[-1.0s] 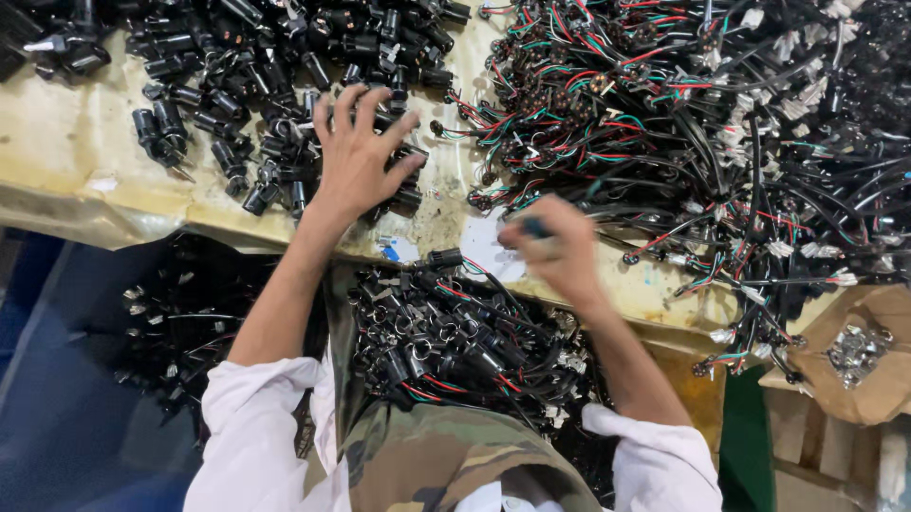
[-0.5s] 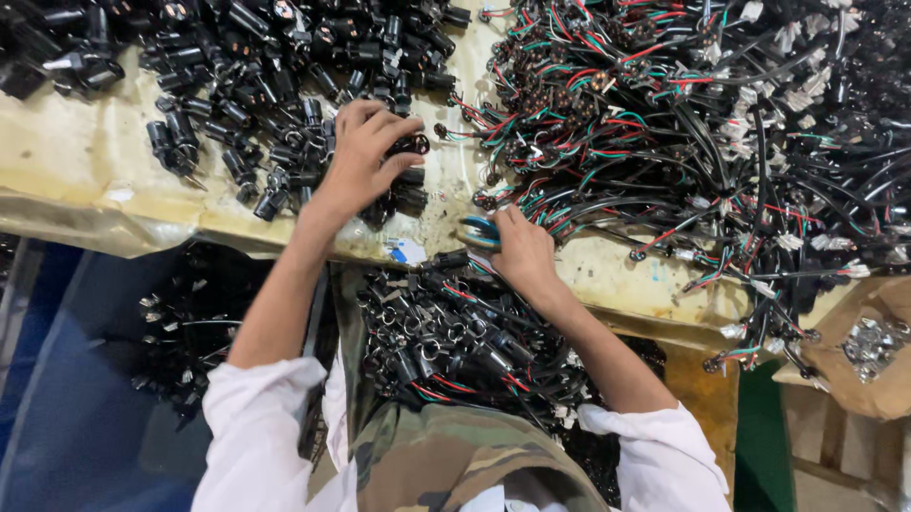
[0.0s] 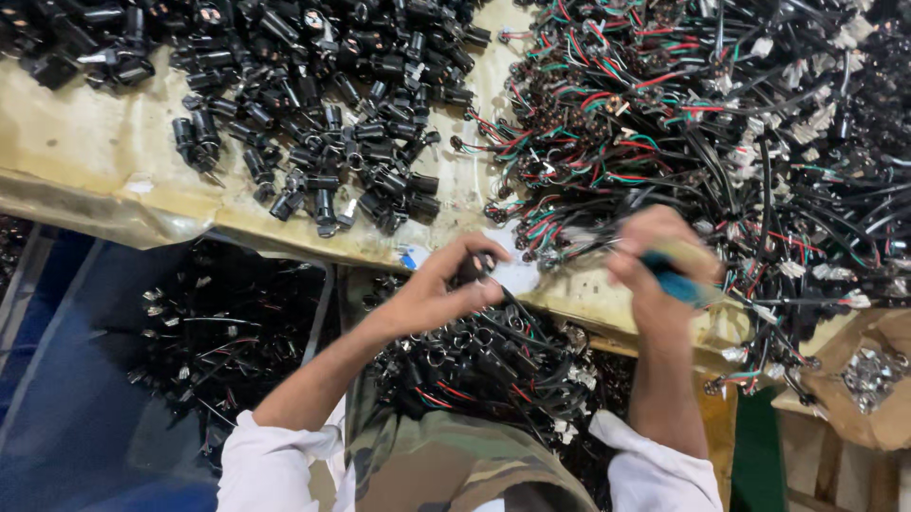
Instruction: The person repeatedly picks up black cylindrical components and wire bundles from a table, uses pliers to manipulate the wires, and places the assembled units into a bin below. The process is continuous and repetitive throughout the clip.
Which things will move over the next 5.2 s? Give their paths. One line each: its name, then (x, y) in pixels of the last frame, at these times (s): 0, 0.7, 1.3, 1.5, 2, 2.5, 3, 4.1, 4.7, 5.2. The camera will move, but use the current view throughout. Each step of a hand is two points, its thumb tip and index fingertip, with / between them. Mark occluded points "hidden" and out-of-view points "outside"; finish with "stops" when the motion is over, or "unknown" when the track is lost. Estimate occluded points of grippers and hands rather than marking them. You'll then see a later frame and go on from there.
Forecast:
blue-handled pliers: (676, 280) (589, 326) (692, 382) (688, 326) (609, 189) (587, 283) (521, 273) (577, 372) (685, 390) (706, 368)
black cylindrical lock component: (474, 267) (533, 353) (547, 382) hidden hidden hidden hidden hidden hidden hidden
black wire harness: (591, 245) (557, 360) (583, 319) hidden hidden hidden hidden hidden hidden hidden
black cylindrical lock component: (421, 185) (421, 185) (421, 185) (421, 185) (421, 185) (421, 185) (435, 177) (514, 355) (535, 393) (558, 394)
black wire harness: hidden hidden hidden hidden hidden hidden hidden (538, 295) (545, 313) (558, 339)
left hand: (498, 297)/(498, 262) (546, 363)/(525, 343) (562, 395)/(541, 373) (512, 301)/(512, 281) (500, 358)/(525, 344) (460, 314)/(478, 291) (437, 189)/(433, 171) (532, 389)/(527, 359) (558, 422)/(547, 392) (564, 452)/(561, 419)
right hand: (588, 257)/(604, 251) (536, 346)/(549, 325) (703, 384)/(633, 384) (679, 303)/(657, 311) (592, 188)/(631, 177) (562, 263)/(569, 250) (531, 291)/(533, 261) (550, 377)/(547, 351) (737, 417)/(638, 415) (771, 386)/(667, 406)

